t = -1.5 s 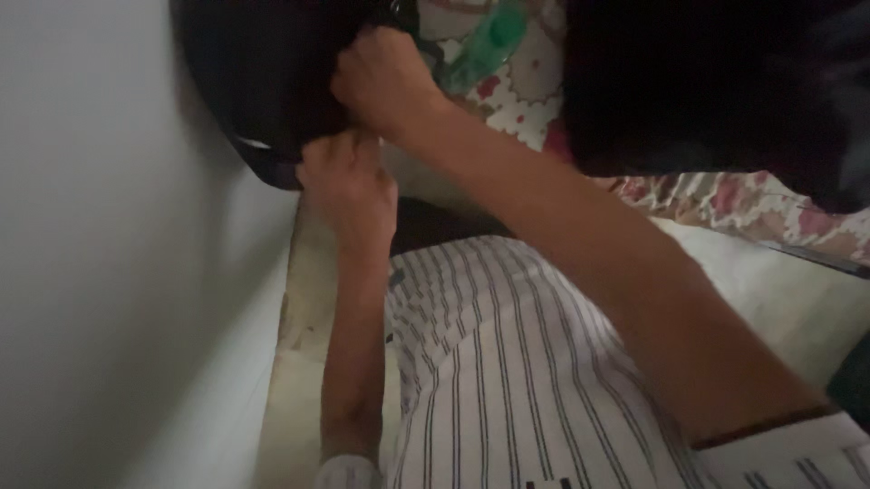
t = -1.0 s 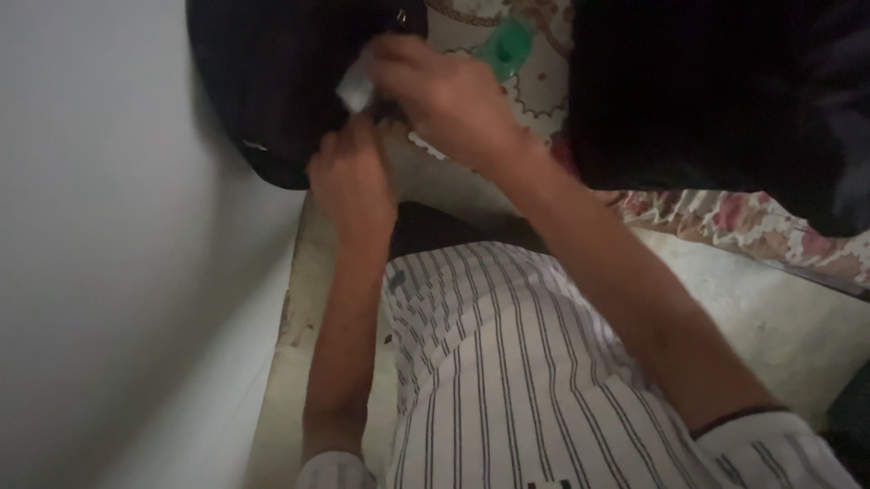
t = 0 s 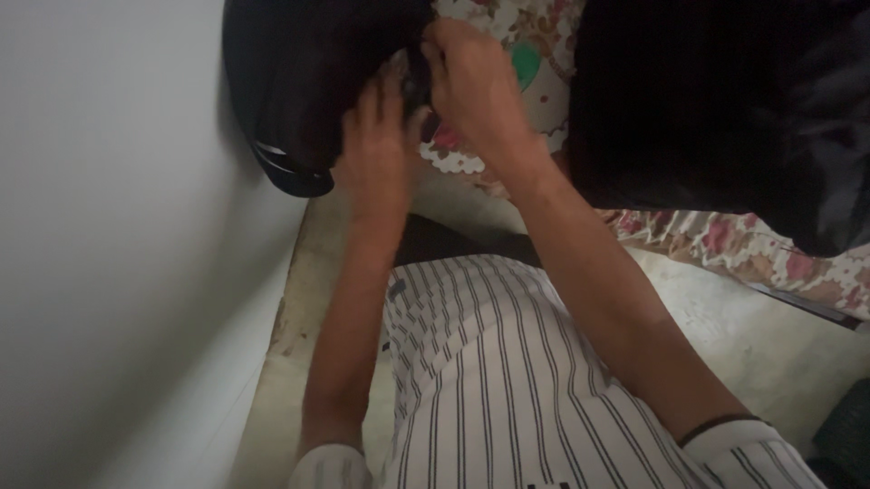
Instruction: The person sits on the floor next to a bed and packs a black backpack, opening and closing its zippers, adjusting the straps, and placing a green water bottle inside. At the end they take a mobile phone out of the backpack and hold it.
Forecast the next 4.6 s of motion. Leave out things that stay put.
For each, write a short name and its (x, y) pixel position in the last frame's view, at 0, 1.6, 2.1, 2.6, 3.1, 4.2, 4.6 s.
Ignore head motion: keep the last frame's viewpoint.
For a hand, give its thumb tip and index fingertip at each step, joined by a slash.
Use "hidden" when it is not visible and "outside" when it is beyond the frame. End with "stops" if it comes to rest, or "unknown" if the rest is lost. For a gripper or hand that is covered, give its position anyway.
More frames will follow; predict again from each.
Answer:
small black bag: (319, 71) (322, 25) (323, 26) (332, 45) outside stops
large black backpack: (730, 98) (730, 98) (730, 98) (730, 98) (730, 98) (841, 97) (800, 74)
right hand: (433, 43)/(432, 43) (443, 37)/(429, 14) (407, 137)/(393, 117) (377, 179)/(369, 161) (473, 212)/(471, 193) (748, 211)/(765, 182) (761, 179)/(800, 158)

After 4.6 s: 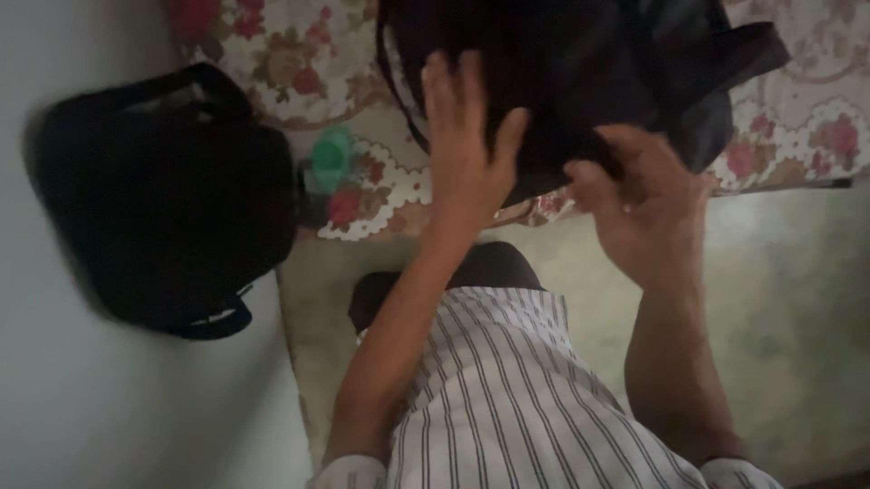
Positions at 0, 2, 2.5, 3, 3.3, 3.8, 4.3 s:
large black backpack: (564, 68) (561, 27) (573, 28) (574, 25) (570, 20) (548, 40) (540, 82)
left hand: (522, 109)/(478, 51) (473, 61)/(480, 42) outside outside outside (485, 98)/(474, 69) (471, 73)/(467, 67)
right hand: (584, 170)/(604, 137) outside outside unknown

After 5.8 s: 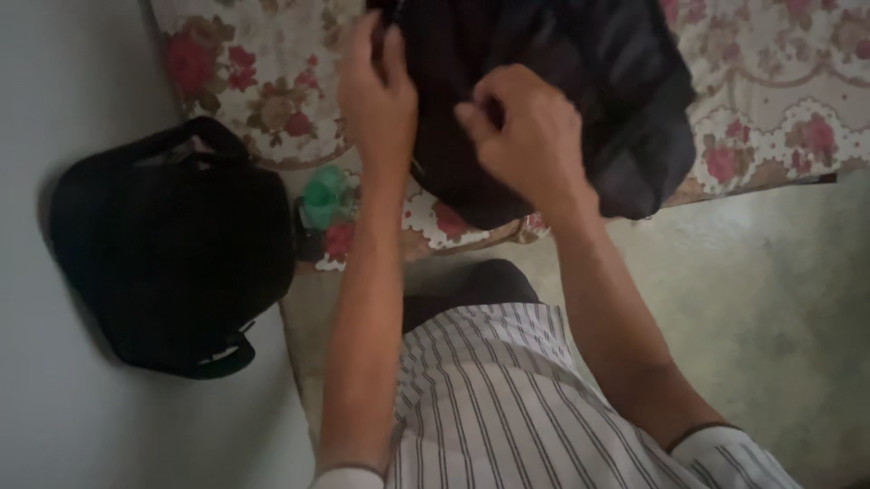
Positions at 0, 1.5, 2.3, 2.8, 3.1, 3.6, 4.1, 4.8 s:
large black backpack: (537, 82) (559, 68) (553, 95) (537, 42) (526, 33) (489, 48) (465, 68) (481, 83)
left hand: (394, 36)/(380, 18) (528, 239)/(535, 218) (630, 211)/(633, 164) (629, 198)/(637, 159) (650, 32)/outside (583, 30)/outside (577, 34)/(577, 6) (576, 42)/(578, 23)
right hand: (462, 112)/(482, 103) (646, 199)/(661, 215) (678, 168)/(666, 158) outside outside outside outside (617, 56)/(605, 83)

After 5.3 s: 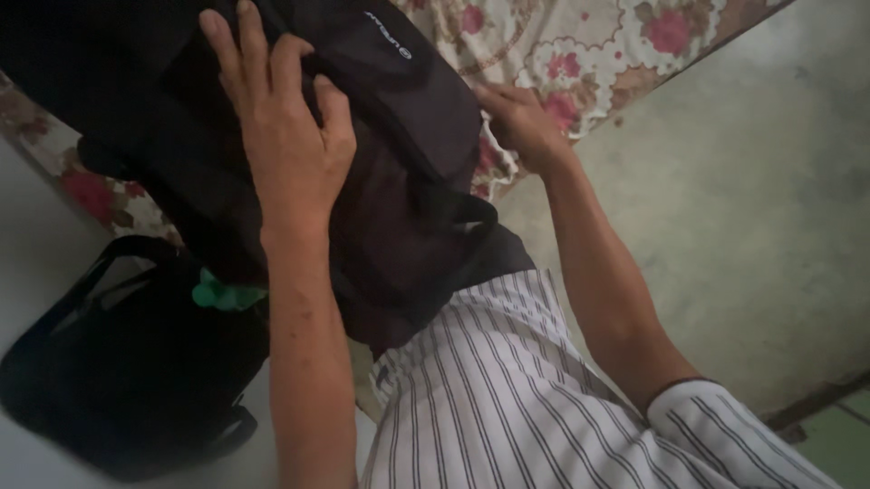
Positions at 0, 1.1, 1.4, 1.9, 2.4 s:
large black backpack: (279, 129) (292, 136) (310, 149) (300, 152) (300, 154)
left hand: (313, 89)/(310, 60) (397, 100)/(339, 24) (448, 161)/(416, 101) (458, 186)/(464, 158) (440, 176)/(446, 142)
right hand: (480, 97)/(465, 99) (500, 148)/(501, 150) (503, 154)/(503, 157) (484, 181)/(487, 173) (479, 167)/(469, 145)

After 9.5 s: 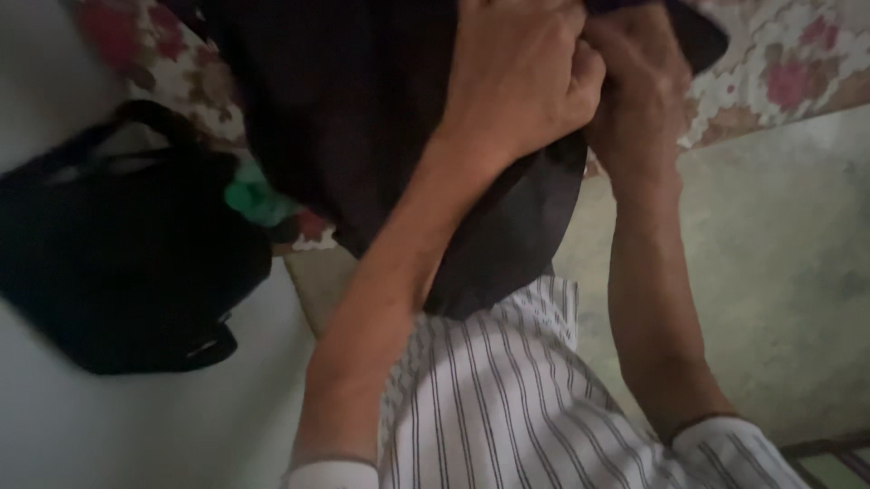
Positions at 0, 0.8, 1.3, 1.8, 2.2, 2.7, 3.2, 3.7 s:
large black backpack: (415, 102) (416, 98) (420, 81) (411, 83) (410, 73) (404, 74) (403, 75) (395, 80)
left hand: (582, 47)/(568, 30) (584, 41)/(585, 27) outside outside outside outside outside (590, 33)/(606, 12)
right hand: (582, 55)/(581, 29) (592, 62)/(596, 30) (648, 106)/(645, 87) (684, 82)/(677, 71) (716, 77)/outside (632, 11)/outside (660, 25)/outside (628, 63)/(689, 17)

